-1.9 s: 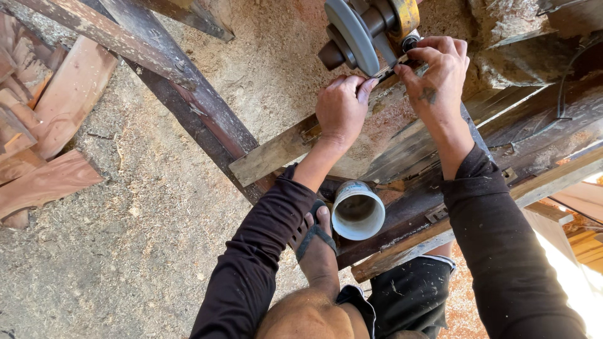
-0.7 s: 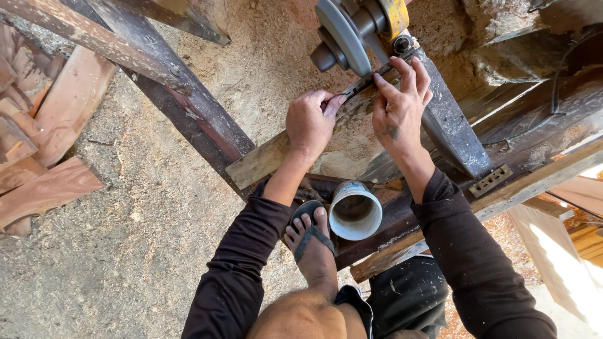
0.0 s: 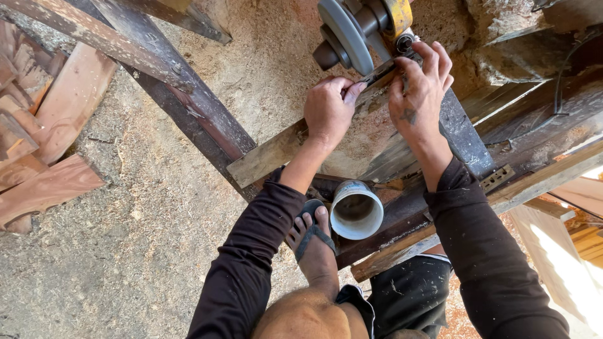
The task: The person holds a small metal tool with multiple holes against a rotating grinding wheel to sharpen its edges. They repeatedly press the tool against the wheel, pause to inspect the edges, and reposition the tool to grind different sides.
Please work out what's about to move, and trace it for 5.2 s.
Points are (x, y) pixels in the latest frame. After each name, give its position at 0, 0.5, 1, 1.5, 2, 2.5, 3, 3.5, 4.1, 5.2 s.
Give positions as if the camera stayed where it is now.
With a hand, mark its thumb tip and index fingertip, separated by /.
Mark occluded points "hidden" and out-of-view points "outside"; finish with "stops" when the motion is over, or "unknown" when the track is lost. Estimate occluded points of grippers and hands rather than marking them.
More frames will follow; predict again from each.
small perforated metal blade: (380, 74) (383, 67) (368, 79) (371, 80) (383, 71) (386, 69) (370, 78) (373, 80) (388, 71) (371, 82)
left hand: (364, 86)/(352, 92) (368, 80)/(357, 88) (354, 91)/(342, 98) (351, 95)/(338, 100) (366, 84)/(355, 90) (371, 79)/(360, 85) (356, 92)/(344, 98) (354, 96)/(341, 101) (372, 82)/(359, 87) (352, 97)/(341, 103)
right hand: (403, 79)/(399, 64) (405, 76)/(402, 57) (390, 94)/(385, 72) (389, 98)/(381, 77) (406, 81)/(401, 62) (409, 78)/(405, 58) (393, 93)/(388, 70) (391, 99)/(383, 77) (411, 81)/(405, 63) (390, 103)/(385, 76)

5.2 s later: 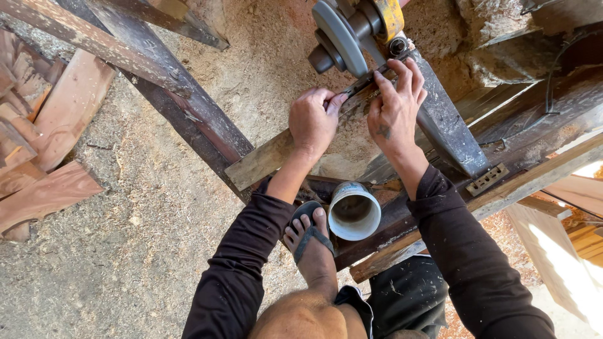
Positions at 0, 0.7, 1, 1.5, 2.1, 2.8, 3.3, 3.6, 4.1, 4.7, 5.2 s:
small perforated metal blade: (364, 82) (377, 75) (381, 71) (371, 78) (359, 85) (400, 185) (436, 211) (444, 226) (442, 230) (425, 222) (396, 186)
left hand: (345, 97)/(335, 103) (364, 87)/(350, 93) (368, 85)/(351, 90) (358, 90)/(344, 90) (343, 101)/(332, 103) (383, 185)/(377, 181) (427, 226)/(419, 212) (425, 244)/(419, 226) (426, 247)/(420, 231) (421, 236)/(412, 216) (398, 193)/(396, 188)
right hand: (383, 102)/(377, 77) (402, 87)/(395, 64) (405, 83)/(397, 60) (389, 96)/(386, 69) (378, 107)/(373, 81) (407, 189)/(404, 172) (438, 222)/(438, 202) (447, 234)/(455, 213) (444, 240)/(454, 217) (428, 230)/(432, 211) (432, 212)/(433, 201)

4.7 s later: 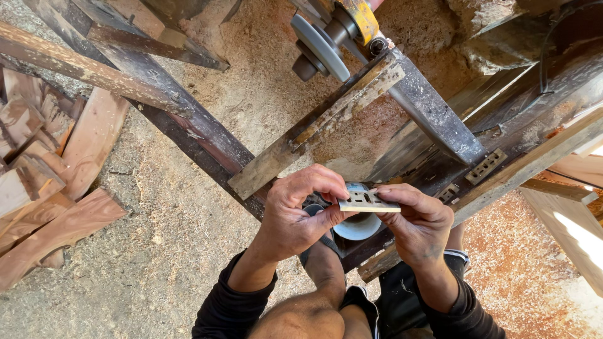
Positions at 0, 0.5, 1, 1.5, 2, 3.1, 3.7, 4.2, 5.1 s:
small perforated metal blade: (368, 202) (363, 177) (351, 175) (339, 173) (325, 171) (317, 80) (316, 78) (307, 93) (326, 77)
left hand: (356, 212)/(346, 195) (365, 183)/(364, 178) (359, 215)/(359, 216) (344, 221)/(344, 221) (313, 166)/(316, 159) (306, 91)/(297, 96) (306, 88)/(297, 94) (293, 104)/(286, 112) (315, 90)/(303, 95)
right hand: (380, 211)/(382, 193) (403, 198)/(404, 188) (411, 200)/(414, 191) (379, 197)/(381, 187) (335, 186)/(331, 172) (327, 83)/(331, 67) (323, 83)/(333, 65) (329, 103)/(322, 82) (347, 85)/(343, 64)

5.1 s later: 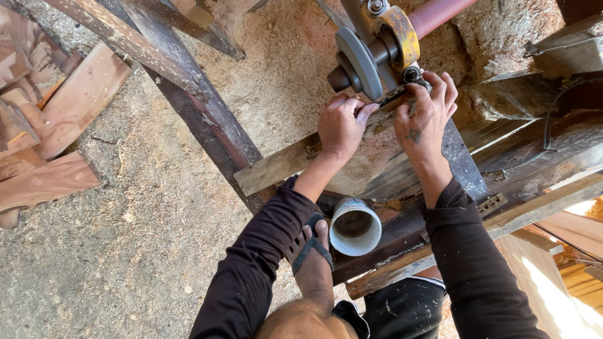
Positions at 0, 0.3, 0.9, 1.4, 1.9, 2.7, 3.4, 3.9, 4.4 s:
small perforated metal blade: (391, 97) (389, 96) (371, 108) (383, 104) (392, 96) (375, 107) (393, 99) (395, 95) (375, 107)
left hand: (378, 107)/(363, 109) (377, 107)/(364, 108) (356, 115)/(347, 120) (369, 111)/(357, 116) (379, 106)/(367, 108) (360, 115)/(348, 119) (377, 107)/(364, 110) (380, 108)/(365, 109) (360, 117)/(349, 119)
right hand: (409, 109)/(409, 88) (408, 110)/(408, 87) (387, 127)/(386, 100) (400, 121)/(401, 96) (411, 114)/(411, 88) (393, 125)/(391, 98) (413, 113)/(411, 89) (414, 113)/(413, 87) (394, 128)/(392, 99)

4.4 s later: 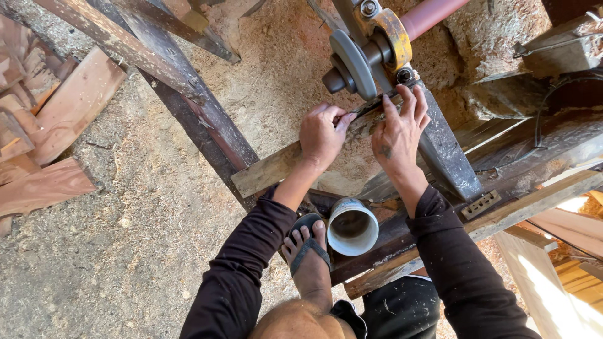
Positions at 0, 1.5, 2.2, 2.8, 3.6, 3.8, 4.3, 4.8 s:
small perforated metal blade: (369, 106) (377, 103) (375, 108) (394, 95) (375, 104) (372, 108) (386, 101) (391, 95)
left hand: (355, 117)/(344, 118) (364, 111)/(352, 112) (359, 117)/(347, 119) (379, 107)/(359, 110) (360, 115)/(348, 117) (357, 117)/(345, 120) (370, 110)/(356, 112) (379, 106)/(356, 109)
right hand: (388, 126)/(385, 99) (392, 121)/(394, 94) (391, 125)/(388, 101) (411, 112)/(411, 87) (388, 125)/(389, 98) (387, 127)/(385, 101) (403, 116)/(402, 91) (404, 116)/(408, 86)

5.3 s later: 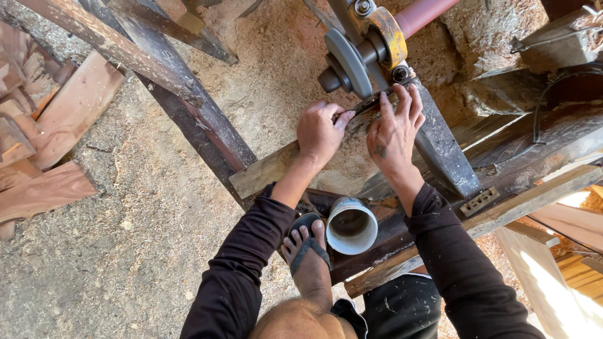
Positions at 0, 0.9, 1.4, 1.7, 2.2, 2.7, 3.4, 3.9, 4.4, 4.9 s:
small perforated metal blade: (368, 104) (378, 100) (388, 93) (381, 96) (368, 105) (354, 142) (429, 207) (442, 216) (448, 219) (452, 223)
left hand: (354, 114)/(342, 116) (363, 110)/(349, 111) (375, 106)/(354, 111) (369, 109)/(346, 114) (354, 116)/(343, 115) (333, 149)/(329, 146) (430, 215)/(422, 202) (448, 225)/(440, 212) (475, 246)/(462, 219) (467, 240)/(460, 226)
right hand: (382, 125)/(383, 95) (393, 117)/(393, 90) (404, 111)/(404, 84) (395, 115)/(397, 84) (381, 125)/(383, 97) (375, 162)/(390, 133) (440, 215)/(437, 203) (450, 225)/(446, 214) (448, 216)/(435, 201) (461, 224)/(454, 207)

